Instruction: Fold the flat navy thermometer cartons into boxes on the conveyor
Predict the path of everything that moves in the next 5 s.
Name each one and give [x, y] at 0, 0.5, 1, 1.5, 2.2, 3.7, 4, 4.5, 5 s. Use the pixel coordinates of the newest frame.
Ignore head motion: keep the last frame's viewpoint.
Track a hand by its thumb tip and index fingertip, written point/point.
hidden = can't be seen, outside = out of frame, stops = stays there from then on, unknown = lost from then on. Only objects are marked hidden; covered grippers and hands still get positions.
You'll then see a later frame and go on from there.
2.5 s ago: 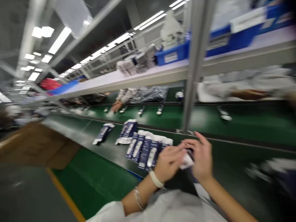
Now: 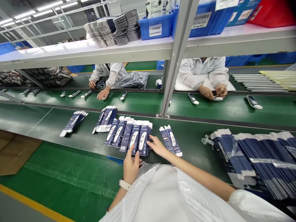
navy thermometer carton: [171, 140] [170, 143] [168, 132] [178, 143] [180, 137] [173, 151] [184, 151] [182, 151] [179, 149]
left hand: [139, 152]/[134, 145] [129, 143]/[127, 139] [177, 152]/[167, 130] [175, 150]/[175, 150] [174, 144]/[169, 128] [171, 153]/[175, 145] [170, 148]/[171, 136] [173, 146]/[173, 137] [173, 143]/[173, 136]
right hand: [148, 141]/[148, 135] [170, 142]/[175, 138] [170, 142]/[173, 140] [174, 140]/[172, 137] [179, 134]/[181, 129] [180, 141]/[175, 131] [189, 144]/[176, 129] [188, 143]/[175, 129] [188, 140]/[176, 127]

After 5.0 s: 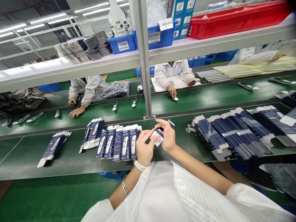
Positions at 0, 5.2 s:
row of folded navy cartons: [118, 144] [173, 112]
navy thermometer carton: [133, 144] [193, 90]
left hand: [157, 135]/[156, 129] [163, 94]/[168, 97]

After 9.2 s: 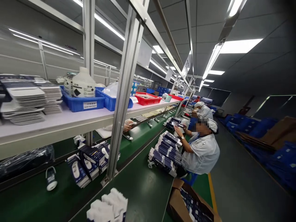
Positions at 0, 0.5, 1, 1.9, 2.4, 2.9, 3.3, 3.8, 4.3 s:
stack of flat navy cartons: hidden [148, 184] [137, 191] [128, 190] [129, 196] [131, 201] stops
navy thermometer carton: hidden hidden hidden hidden hidden [148, 170] [155, 165] [156, 162] [163, 166]

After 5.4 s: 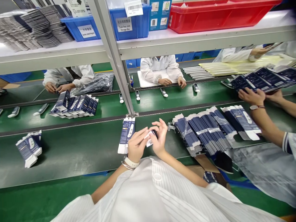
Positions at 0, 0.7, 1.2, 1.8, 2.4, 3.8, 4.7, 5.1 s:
navy thermometer carton: [150, 138] [152, 135] [151, 135] [150, 133] [149, 132] [150, 143] stops
navy thermometer carton: hidden hidden hidden hidden hidden [146, 128] [154, 122] [155, 127]
left hand: [147, 137]/[149, 131] [150, 137]/[151, 134] [151, 135]/[151, 132] [155, 140]/[155, 132] [156, 140]/[148, 127] [149, 138]/[142, 122] [152, 134]/[147, 123] [147, 130]/[150, 121]
right hand: [152, 132]/[160, 120] [161, 128]/[161, 118] [162, 126]/[162, 116] [159, 118]/[158, 115] [159, 118]/[158, 115] [145, 127]/[145, 123] [153, 119]/[156, 114] [156, 127]/[158, 117]

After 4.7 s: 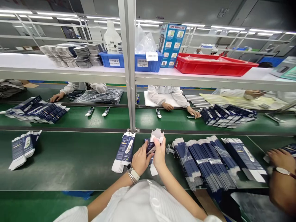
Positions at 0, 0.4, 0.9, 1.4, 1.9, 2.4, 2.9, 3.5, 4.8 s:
navy thermometer carton: [155, 142] [156, 147] [153, 151] [153, 152] [154, 154] [154, 153] [161, 157] [158, 156] [154, 169]
navy thermometer carton: hidden hidden hidden hidden hidden hidden hidden [127, 145] [150, 147]
left hand: [152, 154]/[148, 141] [148, 149]/[152, 140] [150, 147]/[153, 144] [152, 159]/[156, 153] [155, 155]/[153, 149] [153, 154]/[154, 146] [138, 148]/[135, 141] [128, 151]/[121, 148] [150, 155]/[149, 153]
right hand: [155, 139]/[158, 134] [157, 147]/[160, 138] [157, 147]/[162, 137] [159, 147]/[157, 137] [161, 148]/[151, 147] [162, 145]/[152, 146] [167, 135]/[161, 138] [160, 148]/[163, 145] [149, 142]/[151, 141]

